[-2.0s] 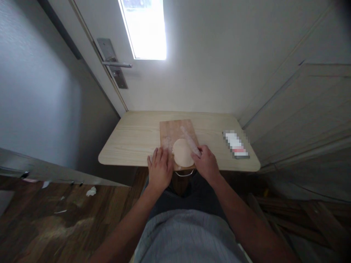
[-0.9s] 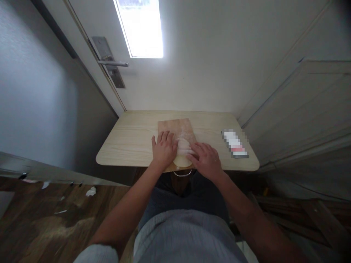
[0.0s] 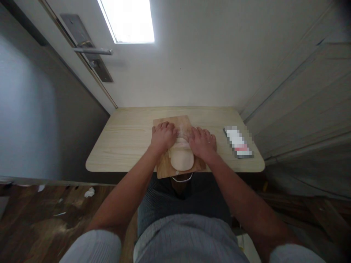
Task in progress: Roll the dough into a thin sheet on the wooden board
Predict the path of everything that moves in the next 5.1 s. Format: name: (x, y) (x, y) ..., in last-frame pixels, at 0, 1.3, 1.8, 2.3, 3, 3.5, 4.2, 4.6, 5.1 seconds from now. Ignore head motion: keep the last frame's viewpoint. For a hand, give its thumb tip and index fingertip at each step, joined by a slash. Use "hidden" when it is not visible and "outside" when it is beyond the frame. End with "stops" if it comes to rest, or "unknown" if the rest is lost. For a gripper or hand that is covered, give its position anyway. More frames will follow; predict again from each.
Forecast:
pale rolling pin: (182, 141) (182, 152) (182, 156) (181, 148) (180, 143) (179, 140) stops
left hand: (176, 130)/(174, 127) (174, 143)/(174, 139) (173, 149)/(173, 139) (174, 141)/(173, 133) (173, 133)/(173, 127) (172, 128)/(172, 125) (170, 118)/(169, 120) (170, 117)/(169, 120) (171, 122)/(170, 123)
right hand: (190, 137)/(192, 129) (192, 151)/(193, 143) (191, 153)/(193, 142) (189, 142)/(191, 135) (187, 133)/(189, 127) (186, 129)/(188, 123) (186, 122)/(188, 120) (186, 121)/(190, 120) (187, 126)/(191, 121)

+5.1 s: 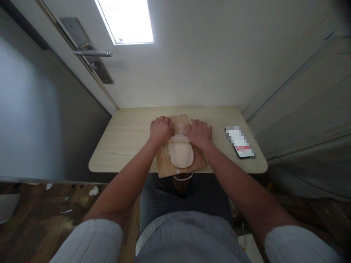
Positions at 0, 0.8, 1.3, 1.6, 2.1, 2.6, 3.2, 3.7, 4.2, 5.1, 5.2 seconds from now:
pale rolling pin: (180, 139) (181, 142) (181, 151) (183, 160) (182, 163) (181, 158) (179, 151) (180, 150) (179, 148) (179, 145) (179, 145)
left hand: (171, 122)/(170, 123) (173, 134)/(172, 129) (174, 147)/(173, 138) (175, 164)/(173, 149) (172, 166)/(174, 159) (171, 153)/(170, 140) (171, 144)/(171, 136) (171, 141)/(171, 133) (170, 140)/(170, 131) (171, 135)/(169, 131) (171, 134)/(169, 130)
right hand: (188, 126)/(192, 121) (189, 135)/(193, 129) (189, 148)/(193, 139) (191, 167)/(198, 152) (193, 160)/(197, 157) (189, 148)/(190, 138) (186, 140)/(187, 132) (185, 137)/(188, 130) (183, 134)/(187, 128) (181, 130)/(187, 127) (180, 129)/(187, 126)

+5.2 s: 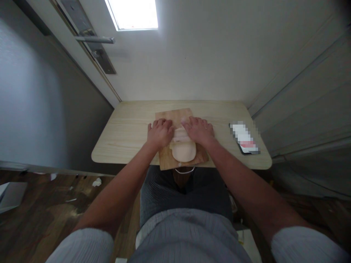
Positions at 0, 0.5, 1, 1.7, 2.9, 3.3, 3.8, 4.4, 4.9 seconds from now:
pale rolling pin: (181, 139) (181, 138) (181, 136) (180, 136) (181, 136) (183, 138) (183, 136) (183, 132) (183, 131)
left hand: (173, 127)/(172, 124) (172, 124)/(171, 124) (171, 122)/(169, 122) (170, 119)/(169, 120) (172, 122)/(170, 125) (176, 129)/(174, 128) (177, 128)/(175, 122) (179, 123)/(176, 118) (179, 121)/(176, 115)
right hand: (183, 123)/(190, 120) (183, 121)/(190, 119) (183, 118)/(190, 117) (184, 115)/(191, 115) (186, 119)/(193, 119) (191, 126)/(194, 124) (191, 125)/(193, 123) (189, 119)/(192, 118) (188, 118)/(193, 116)

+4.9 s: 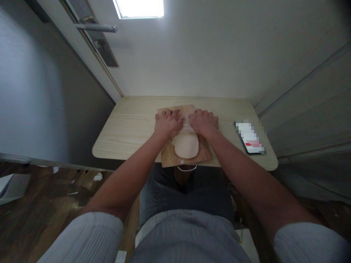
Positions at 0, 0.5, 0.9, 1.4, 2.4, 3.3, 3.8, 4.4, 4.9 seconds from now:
left hand: (182, 118)/(179, 112) (181, 116)/(179, 110) (180, 114)/(178, 110) (179, 112)/(177, 106) (177, 107)/(176, 108) (177, 105)/(175, 107) (176, 106)/(175, 108) (176, 108)/(175, 110) (176, 110)/(175, 112)
right hand: (191, 116)/(197, 113) (191, 113)/(196, 114) (191, 112)/(196, 111) (191, 107)/(196, 107) (189, 105)/(195, 104) (189, 104)/(195, 102) (191, 104)/(195, 103) (192, 105)/(196, 105) (191, 108)/(196, 108)

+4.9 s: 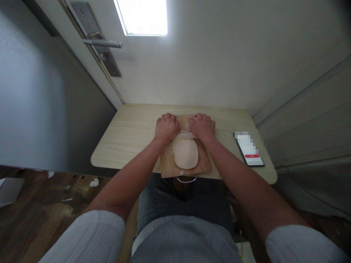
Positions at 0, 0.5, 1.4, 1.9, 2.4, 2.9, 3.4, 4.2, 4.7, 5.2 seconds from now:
left hand: (177, 120)/(175, 121) (177, 124)/(176, 122) (177, 131)/(176, 129) (177, 129)/(176, 126) (177, 127)/(177, 123) (176, 122)/(175, 119) (174, 117)/(174, 116) (173, 116)/(172, 115) (173, 114)/(172, 114) (173, 113)/(172, 114)
right hand: (191, 118)/(196, 118) (192, 123)/(196, 121) (194, 129)/(196, 127) (191, 127)/(195, 124) (189, 124)/(195, 120) (189, 120)/(194, 118) (188, 115)/(193, 113) (186, 113)/(193, 112) (187, 112)/(193, 110) (187, 110)/(193, 110)

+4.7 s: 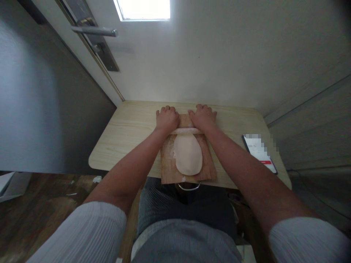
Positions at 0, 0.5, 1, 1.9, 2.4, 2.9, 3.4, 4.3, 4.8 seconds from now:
pale rolling pin: (186, 131) (186, 131) (186, 131) (187, 135) (187, 136) (187, 138) (187, 138) (187, 135) (187, 132)
left hand: (176, 113)/(175, 113) (176, 112)/(174, 113) (176, 113)/(174, 114) (178, 121)/(176, 120) (179, 128)/(178, 124) (180, 136)/(179, 131) (182, 136)/(183, 132) (181, 125)/(181, 118) (178, 117)/(178, 113)
right hand: (191, 111)/(198, 109) (191, 109)/(198, 108) (192, 110)/(199, 109) (193, 119)/(200, 118) (194, 125)/(200, 122) (196, 131)/(200, 128) (196, 131)/(199, 128) (192, 122)/(198, 118) (193, 115)/(198, 111)

